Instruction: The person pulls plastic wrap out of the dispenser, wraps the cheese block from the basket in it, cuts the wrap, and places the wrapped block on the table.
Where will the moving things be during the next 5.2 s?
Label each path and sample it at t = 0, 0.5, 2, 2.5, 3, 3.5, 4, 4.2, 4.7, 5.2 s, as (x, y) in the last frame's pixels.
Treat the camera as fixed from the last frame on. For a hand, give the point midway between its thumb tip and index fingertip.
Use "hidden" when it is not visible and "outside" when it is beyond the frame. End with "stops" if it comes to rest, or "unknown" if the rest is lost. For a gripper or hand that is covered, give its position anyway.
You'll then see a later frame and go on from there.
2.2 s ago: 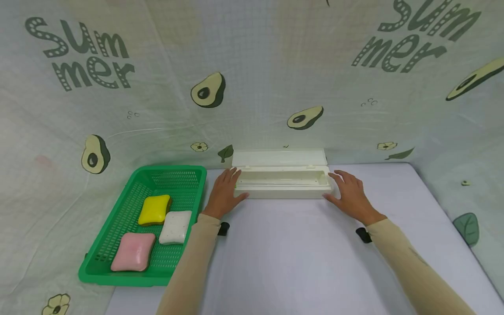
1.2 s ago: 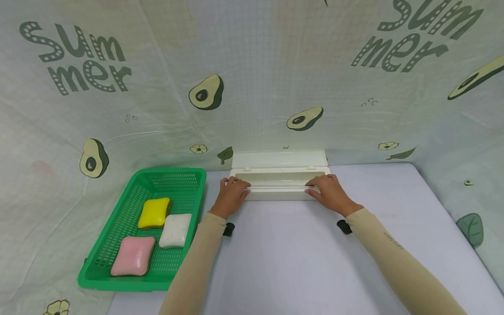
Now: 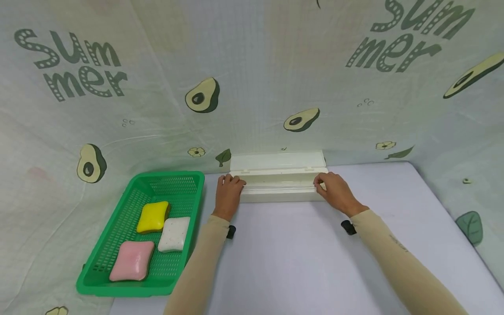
clear plastic wrap sheet: (280, 187) (279, 186) (280, 185) (280, 184) (280, 183) (280, 181) (281, 179) stops
left hand: (244, 186) (240, 185) (236, 186) (235, 184) (233, 181) (231, 178) (229, 175) (227, 174) (225, 170) (223, 167)
right hand: (319, 186) (317, 189) (330, 185) (332, 183) (334, 180) (338, 177) (341, 173) (343, 172) (345, 168) (352, 168)

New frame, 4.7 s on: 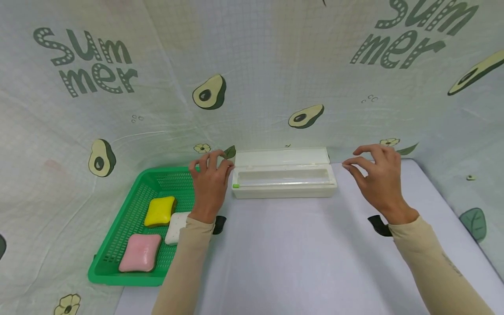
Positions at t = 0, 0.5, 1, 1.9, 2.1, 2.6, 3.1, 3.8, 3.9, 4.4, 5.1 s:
clear plastic wrap sheet: (287, 173) (287, 172) (288, 170) (290, 168) (290, 167) (291, 164) (293, 162) (294, 158) (294, 158) (299, 177) (295, 231)
left hand: (231, 165) (229, 162) (227, 160) (222, 158) (221, 156) (216, 150) (213, 143) (210, 135) (210, 134) (219, 176) (242, 273)
right hand: (349, 164) (356, 163) (360, 159) (375, 153) (378, 152) (387, 143) (394, 138) (408, 129) (409, 129) (416, 168) (376, 280)

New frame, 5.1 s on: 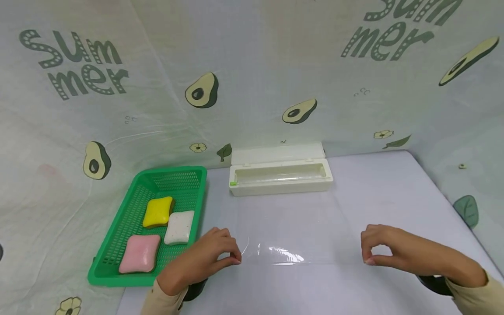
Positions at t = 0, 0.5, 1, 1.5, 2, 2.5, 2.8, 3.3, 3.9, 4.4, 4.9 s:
white cheese block: (180, 227) (180, 227) (180, 227) (180, 227) (180, 227) (180, 227) (180, 227) (183, 226) (184, 222) (182, 204) (200, 201)
clear plastic wrap sheet: (291, 226) (290, 233) stops
left hand: (240, 269) (250, 290) (248, 302) (245, 292) (216, 234) (183, 217) (183, 228) (185, 231) (183, 225) (174, 205) (195, 204)
right hand: (372, 270) (356, 288) (353, 290) stops

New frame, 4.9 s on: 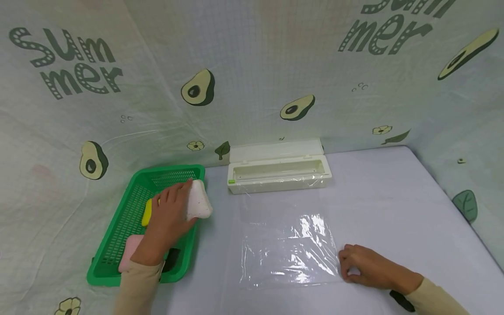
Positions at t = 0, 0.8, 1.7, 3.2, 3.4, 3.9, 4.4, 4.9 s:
white cheese block: (198, 200) (266, 233) (290, 247) stops
left hand: (193, 203) (267, 238) (294, 251) (258, 288) (255, 288) (252, 283) (248, 265) (248, 261)
right hand: (349, 288) (349, 288) (348, 288) (348, 288) (347, 289) (351, 287) (345, 260) (346, 256)

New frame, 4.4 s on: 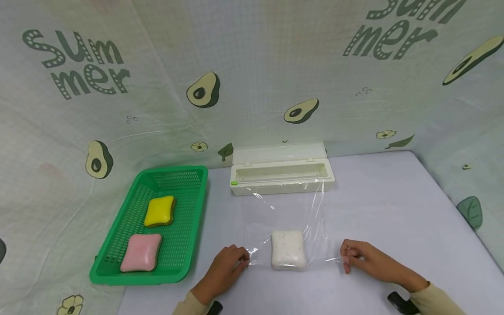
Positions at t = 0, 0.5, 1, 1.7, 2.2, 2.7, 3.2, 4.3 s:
white cheese block: (288, 249) (288, 249) (288, 248) (288, 246) (289, 249) (289, 245) (290, 241) (284, 222)
clear plastic wrap sheet: (288, 228) (287, 229) (287, 228) (286, 226) (286, 226) (286, 223) (286, 218) (284, 210)
left hand: (249, 267) (249, 263) (280, 264) (286, 263) (286, 266) (285, 260) (287, 253) (281, 212)
right hand: (347, 264) (348, 260) (307, 263) (300, 256) (301, 256) (299, 260) (301, 251) (294, 221)

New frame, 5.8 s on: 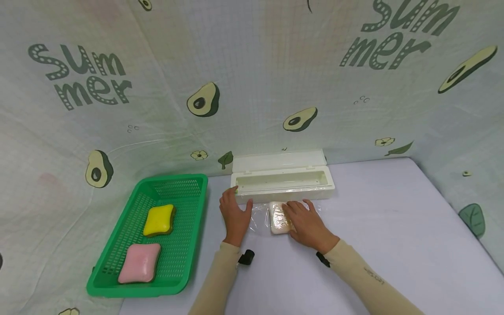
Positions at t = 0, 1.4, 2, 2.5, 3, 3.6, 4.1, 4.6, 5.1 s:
small green slide cutter: (235, 190) (235, 190) (234, 192) (233, 191) (240, 191) (248, 189) (270, 188) (280, 188) (294, 186)
right hand: (290, 220) (256, 207) (235, 193) (234, 191) (242, 191) (250, 190) (274, 190) (283, 190) (299, 188)

